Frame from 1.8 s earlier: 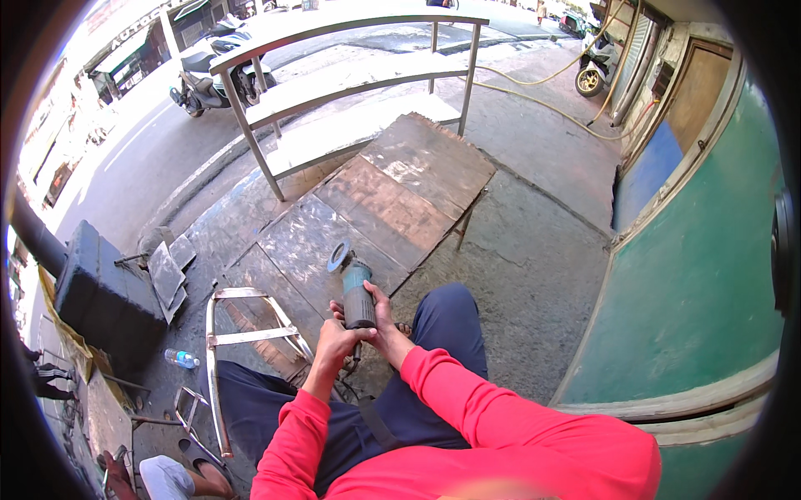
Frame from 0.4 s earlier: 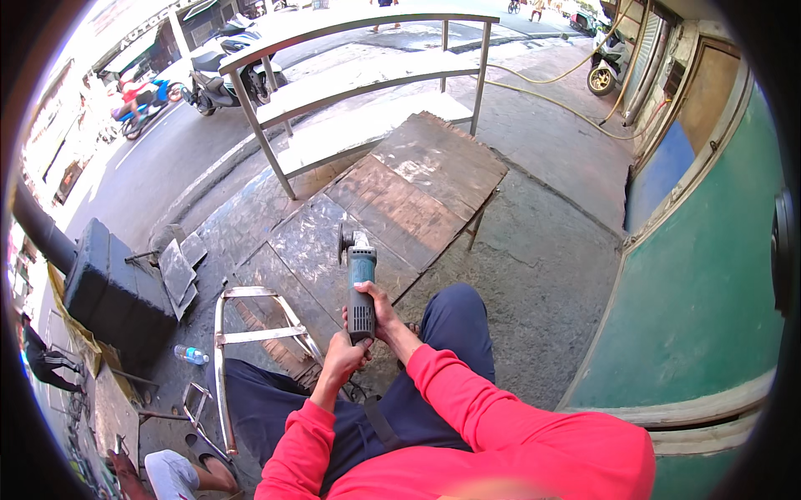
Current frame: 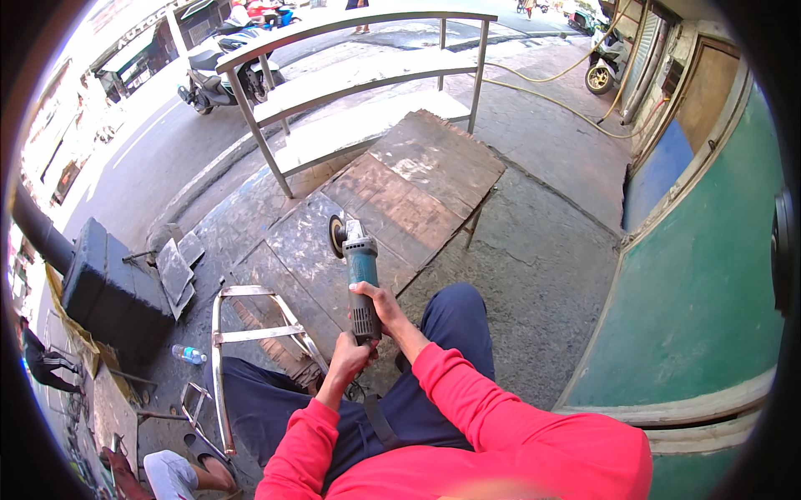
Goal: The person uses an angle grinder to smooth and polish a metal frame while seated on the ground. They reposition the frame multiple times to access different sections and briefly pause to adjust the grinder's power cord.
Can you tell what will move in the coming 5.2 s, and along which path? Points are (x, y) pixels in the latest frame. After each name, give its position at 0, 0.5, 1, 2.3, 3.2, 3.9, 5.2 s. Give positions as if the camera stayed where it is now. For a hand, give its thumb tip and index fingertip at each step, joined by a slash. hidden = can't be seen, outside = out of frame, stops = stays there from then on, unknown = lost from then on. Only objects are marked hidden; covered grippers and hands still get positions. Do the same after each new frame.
teal angle grinder: (362, 272) (368, 271) (370, 274) (353, 277) (348, 277) (316, 279) (313, 275)
tubular steel frame with crossbar: (258, 332) (258, 332) (257, 333) (277, 297) (272, 290) (267, 295) (266, 295)
left hand: (375, 340)/(373, 342) (259, 356)/(242, 353) (233, 400)/(229, 408) (233, 319)/(223, 314) (198, 260)/(195, 253) (188, 274)/(186, 269) (187, 275)/(186, 271)
right hand: (355, 285)/(355, 292) (357, 290)/(362, 290) (358, 295)/(365, 291) (347, 306)/(357, 295) (340, 302)/(348, 294) (308, 306)/(318, 295) (307, 305)/(319, 289)

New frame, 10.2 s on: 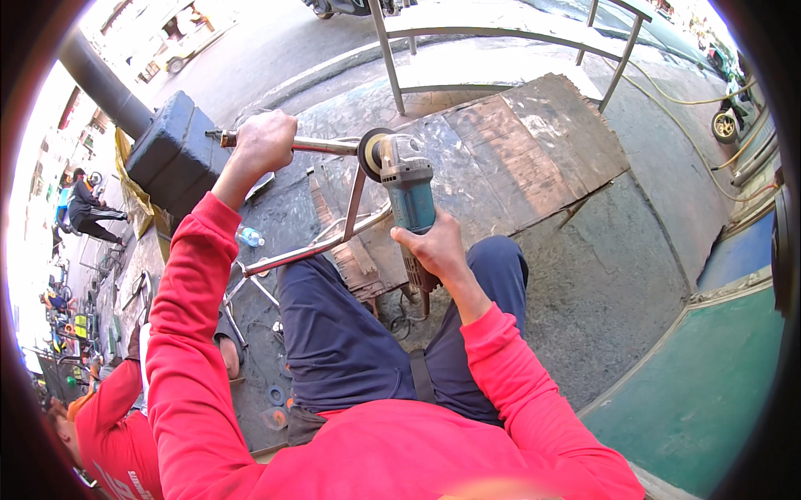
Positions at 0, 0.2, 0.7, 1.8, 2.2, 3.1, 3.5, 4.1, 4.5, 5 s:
teal angle grinder: (411, 203) (416, 201) (415, 202) (415, 202) (416, 201) (423, 198) stops
left hand: (278, 146)/(276, 144) (277, 146)/(275, 144) (276, 146)/(276, 142) (276, 145)/(276, 142) (277, 147)/(277, 144) (281, 150)/(285, 145) (287, 152)/(290, 149) (290, 156)/(292, 152) stops

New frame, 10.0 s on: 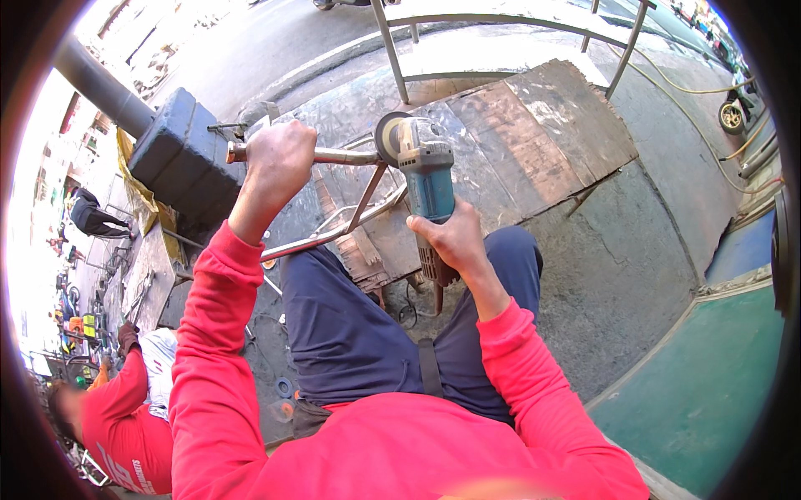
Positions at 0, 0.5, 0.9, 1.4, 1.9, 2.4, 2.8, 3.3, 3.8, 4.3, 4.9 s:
teal angle grinder: (431, 191) (438, 188) (435, 187) (424, 190) (426, 188) (461, 184) (491, 189) (492, 191) (519, 192) (540, 196) (535, 200)
tubular steel frame with crossbar: (367, 196) (367, 197) (362, 189) (357, 183) (358, 185) (350, 209) (345, 192) (357, 166) (399, 151) (433, 155) (428, 167)
left hand: (292, 153)/(295, 152) (291, 155)/(295, 151) (278, 144)/(281, 140) (270, 137)/(272, 132) (274, 138)/(276, 134) (280, 147)/(279, 142) (290, 129)/(289, 126) (325, 94)/(327, 89) (426, 86)/(436, 71) (452, 110)/(456, 99) (434, 224)/(414, 227)
right hand: (415, 217)/(427, 212) (417, 216)/(430, 211) (417, 214)/(430, 212) (408, 217)/(421, 215) (409, 217)/(424, 209) (447, 206)/(455, 206) (478, 205)/(482, 210) (478, 209)/(483, 214) (505, 203)/(506, 212) (526, 207)/(526, 217) (522, 209)/(522, 216)

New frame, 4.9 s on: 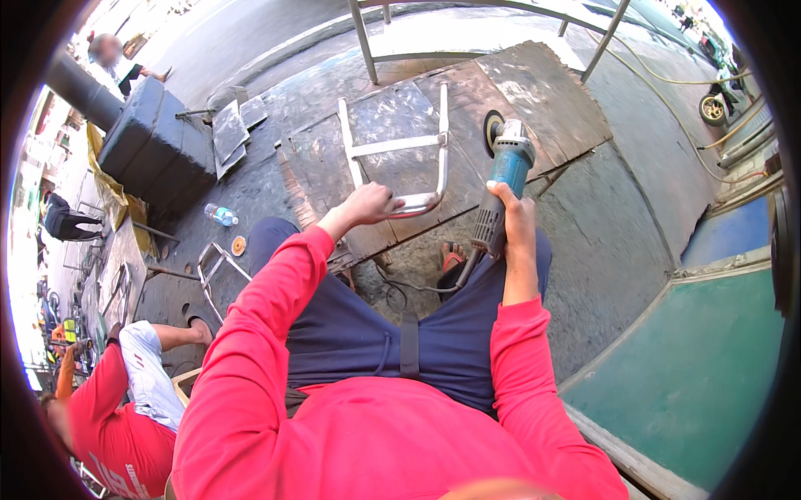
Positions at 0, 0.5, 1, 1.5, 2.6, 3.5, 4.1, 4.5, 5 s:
teal angle grinder: (507, 176) (496, 185) (471, 200) (464, 197) (450, 199) (445, 207) stops
tubular steel frame with crossbar: (397, 145) (382, 182) (373, 176) (375, 169) (352, 189) (353, 199) stops
left hand: (403, 202)/(382, 206) (412, 239)/(387, 245) (385, 218)/(369, 233) (380, 203)/(355, 226) (369, 240)/(348, 265) (383, 255)/(363, 276) stops
right hand: (493, 185)/(493, 193) (479, 196)/(480, 205) (452, 222)/(468, 224) (447, 218)/(460, 219) (435, 223)/(447, 220) (430, 234)/(450, 224) stops

